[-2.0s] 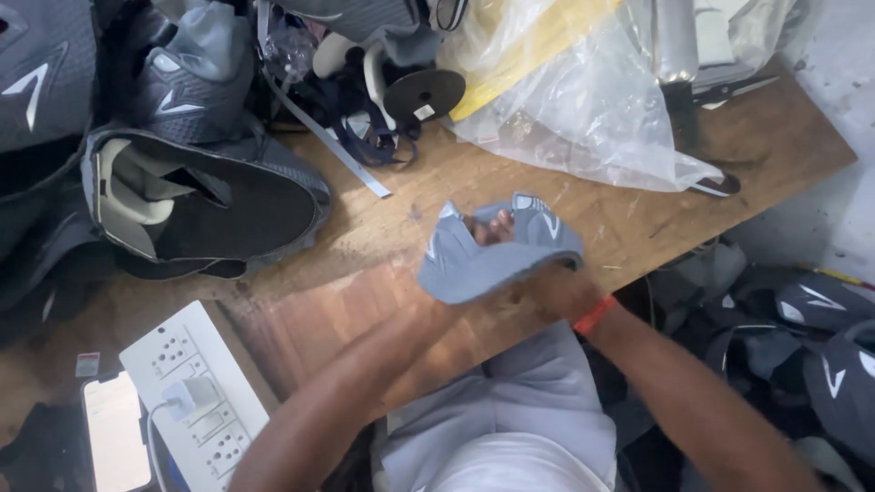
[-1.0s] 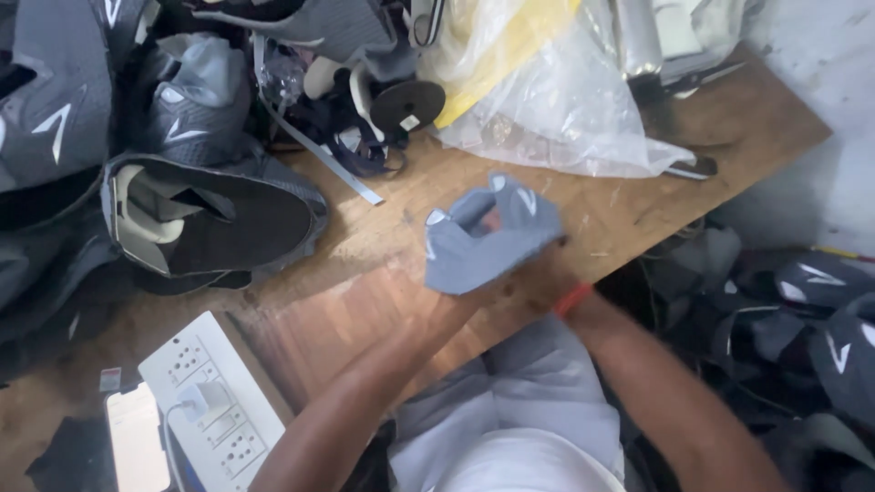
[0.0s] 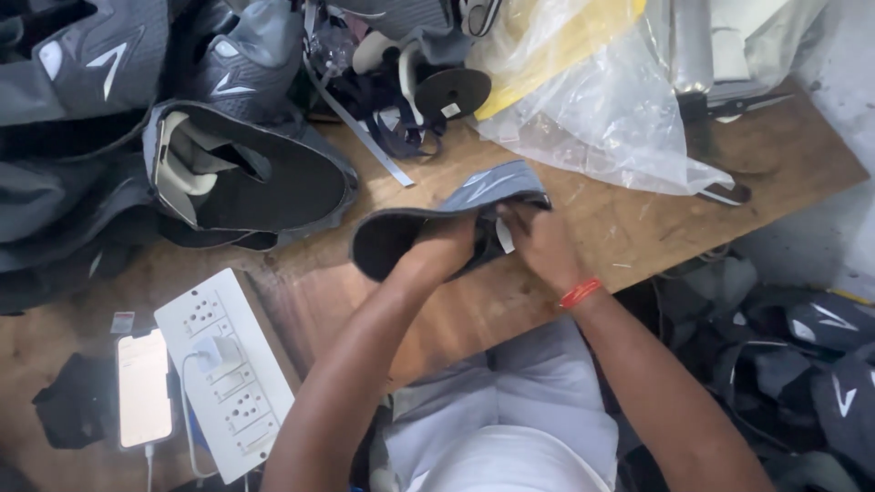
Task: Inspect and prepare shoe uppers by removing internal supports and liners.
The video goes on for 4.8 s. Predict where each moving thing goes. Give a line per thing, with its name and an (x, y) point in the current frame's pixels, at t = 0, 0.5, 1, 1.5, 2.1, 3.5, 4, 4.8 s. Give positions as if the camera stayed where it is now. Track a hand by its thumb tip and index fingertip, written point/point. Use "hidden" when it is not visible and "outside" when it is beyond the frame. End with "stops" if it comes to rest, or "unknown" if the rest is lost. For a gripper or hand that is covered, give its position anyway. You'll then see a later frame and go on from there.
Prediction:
grey shoe upper with white logo: (458, 212) (462, 235) (472, 230) (460, 235) (467, 244) (444, 235) (494, 218) (516, 219)
left hand: (469, 223)/(484, 194) (487, 234)/(486, 205) (492, 219)/(493, 206) (472, 246)/(480, 225) (480, 262)/(482, 227) (472, 294)/(491, 263) (484, 253)/(471, 211) (470, 220)/(477, 199)
right hand: (504, 217)/(500, 206) (517, 244)/(509, 225) (519, 235)/(513, 219) (501, 264)/(503, 245) (512, 271)/(504, 253) (483, 253)/(459, 226) (487, 323)/(483, 314) (504, 228)/(495, 198)

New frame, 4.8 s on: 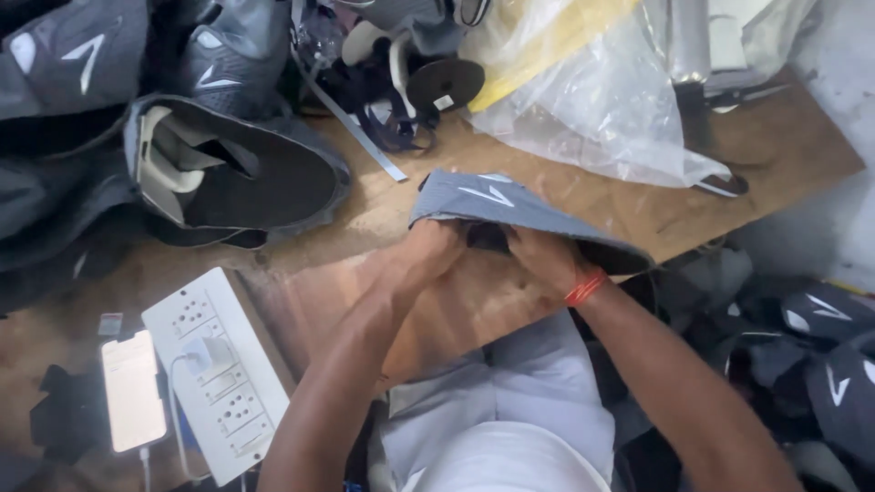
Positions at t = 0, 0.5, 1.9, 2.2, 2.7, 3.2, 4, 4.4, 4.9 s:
grey shoe upper with white logo: (517, 216) (531, 214) (539, 211) (535, 216) (545, 212) (533, 215) hidden hidden (647, 420)
grey shoe upper with white logo: (239, 169) (239, 169) (239, 169) (239, 169) (239, 169) (239, 169) (239, 169) (299, 144) (548, 328)
left hand: (470, 216)/(478, 195) (477, 215)/(482, 200) (489, 272)/(502, 226) (528, 301)/(503, 243) (518, 319)/(510, 254) (500, 260)/(514, 211) (390, 183)/(391, 112) (296, 167)/(324, 119) (494, 402)/(528, 361)
right hand: (504, 224)/(496, 194) (495, 206)/(500, 182) (532, 224)/(517, 195) (534, 265)/(517, 240) (522, 227)/(513, 203) (493, 284)/(478, 250) (472, 336)/(455, 319) (487, 310)/(487, 278) (586, 276)/(581, 240)

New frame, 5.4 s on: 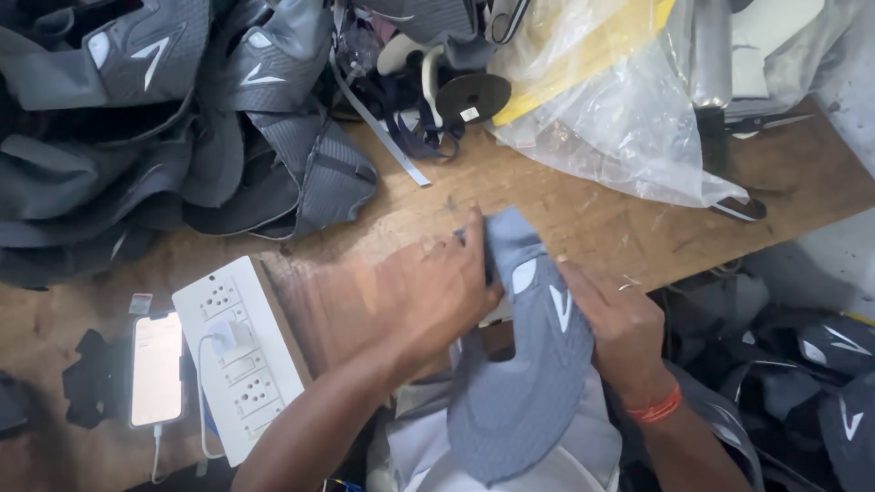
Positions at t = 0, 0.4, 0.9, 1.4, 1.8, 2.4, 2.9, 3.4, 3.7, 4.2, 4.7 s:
grey shoe upper with white logo: (526, 348) (540, 343) (512, 294) (465, 236) (510, 185) (509, 191) (507, 198) (525, 163) (511, 186) (514, 211) (513, 217)
left hand: (494, 277)/(464, 206) (447, 241)/(445, 181) (518, 212)/(553, 192) (497, 280)/(514, 260) (471, 241)/(492, 211) (488, 232)/(494, 217) (520, 233)/(514, 199) (511, 242)/(504, 211) (507, 241)/(504, 213) (513, 242)/(513, 210) (507, 261)/(507, 236)
right hand: (568, 303)/(564, 259) (599, 295)/(595, 257) (573, 250)/(558, 215) (521, 291)/(522, 289) (518, 215)/(512, 206) (518, 223)/(518, 200) (495, 211)/(500, 214) (508, 203)/(516, 202) (508, 220)/(507, 220) (513, 222)/(506, 201) (521, 231)/(504, 216)

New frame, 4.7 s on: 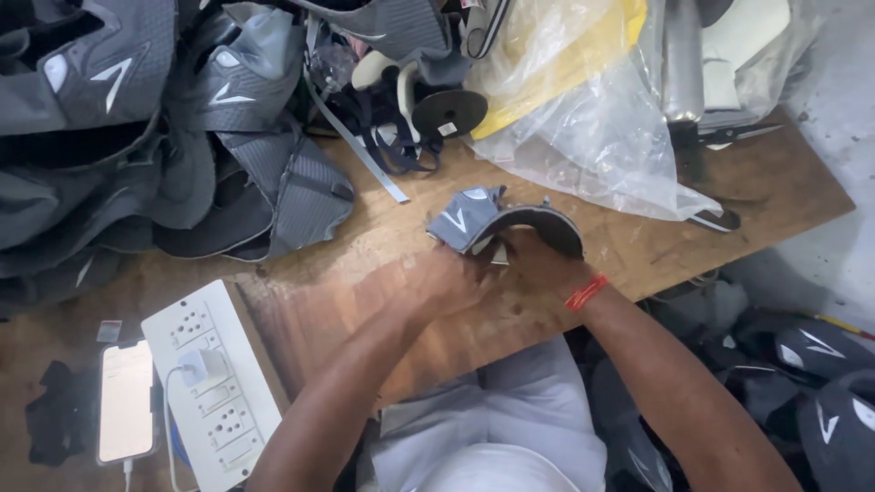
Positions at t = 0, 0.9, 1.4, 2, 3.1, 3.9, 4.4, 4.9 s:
grey shoe upper with white logo: (499, 225) (487, 193) (489, 212) (498, 222) (503, 255) (497, 214) (540, 232) (461, 221)
left hand: (497, 273)/(495, 247) (465, 238)/(471, 228) (475, 248)/(487, 195) (497, 233)/(500, 216) (497, 259)/(503, 261) (491, 285)/(495, 278) (519, 275)/(527, 259) (466, 230)/(479, 203)
right hand: (508, 240)/(491, 226) (504, 260)/(492, 231) (505, 259)/(503, 235) (514, 263)/(508, 228) (526, 254)/(507, 219) (505, 256)/(496, 222) (507, 256)/(500, 231) (501, 241)/(496, 223)

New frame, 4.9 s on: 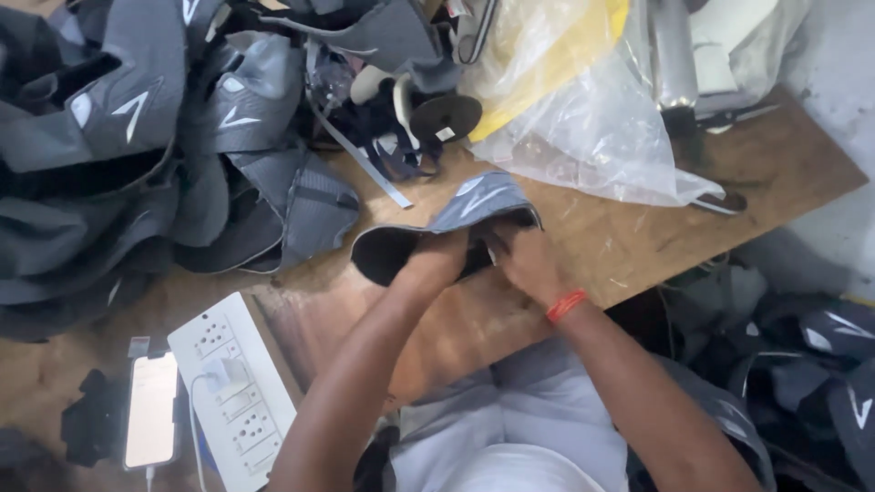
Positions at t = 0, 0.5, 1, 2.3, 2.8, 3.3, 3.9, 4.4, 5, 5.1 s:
grey shoe upper with white logo: (454, 225) (468, 238) (468, 233) (469, 253) (432, 242) (509, 218) (517, 225) (525, 214) (542, 222) (545, 229)
left hand: (460, 234)/(471, 207) (483, 236)/(483, 202) (489, 238)/(499, 211) (495, 326)/(480, 304) (491, 279)/(483, 243) (465, 234)/(471, 212) (465, 237)/(470, 213) (481, 242)/(483, 228) (502, 293)/(499, 288) (498, 291)/(501, 268)
right hand: (491, 242)/(486, 225) (510, 250)/(500, 228) (507, 253)/(505, 241) (482, 286)/(466, 267) (481, 210)/(469, 196) (484, 252)/(463, 222) (504, 233)/(492, 218) (496, 227)/(497, 209) (517, 230)/(512, 214) (523, 239)/(516, 217)

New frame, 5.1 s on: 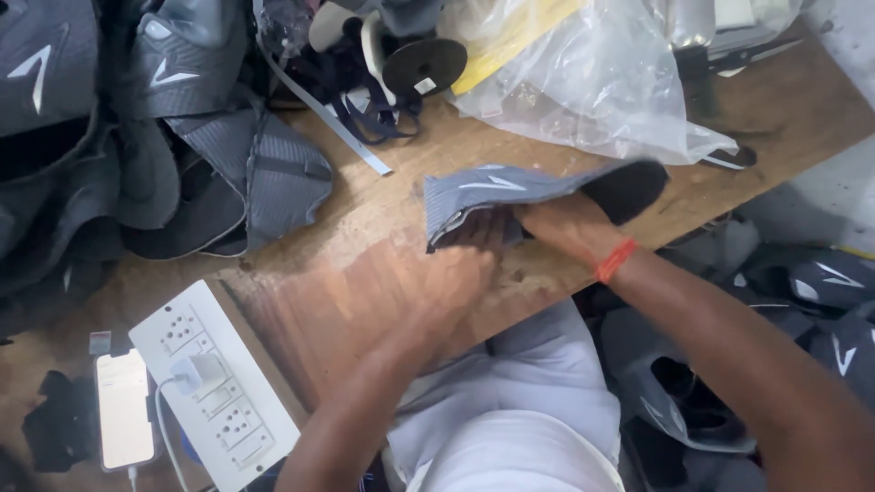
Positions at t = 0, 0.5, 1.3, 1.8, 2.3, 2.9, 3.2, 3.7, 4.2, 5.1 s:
grey shoe upper with white logo: (536, 191) (538, 193) (528, 201) (510, 208) (572, 207) hidden hidden hidden hidden hidden
grey shoe upper with white logo: outside outside outside outside outside outside outside outside (523, 291) (515, 336)
left hand: (486, 260)/(488, 235) (494, 277)/(495, 231) (518, 296)/(502, 234) (518, 324)/(497, 286) (513, 243)/(520, 210) (311, 19)/outside (334, 4)/outside outside (423, 315)/(423, 307) (408, 246)/(411, 191)
right hand: (512, 204)/(504, 179) (534, 217)/(510, 184) (516, 253)/(507, 227) (473, 254)/(448, 231) (437, 348)/(432, 335) (487, 275)/(486, 254) (485, 280)/(485, 260) (509, 268)/(506, 253) (555, 288)/(548, 226) (560, 284)/(549, 235)

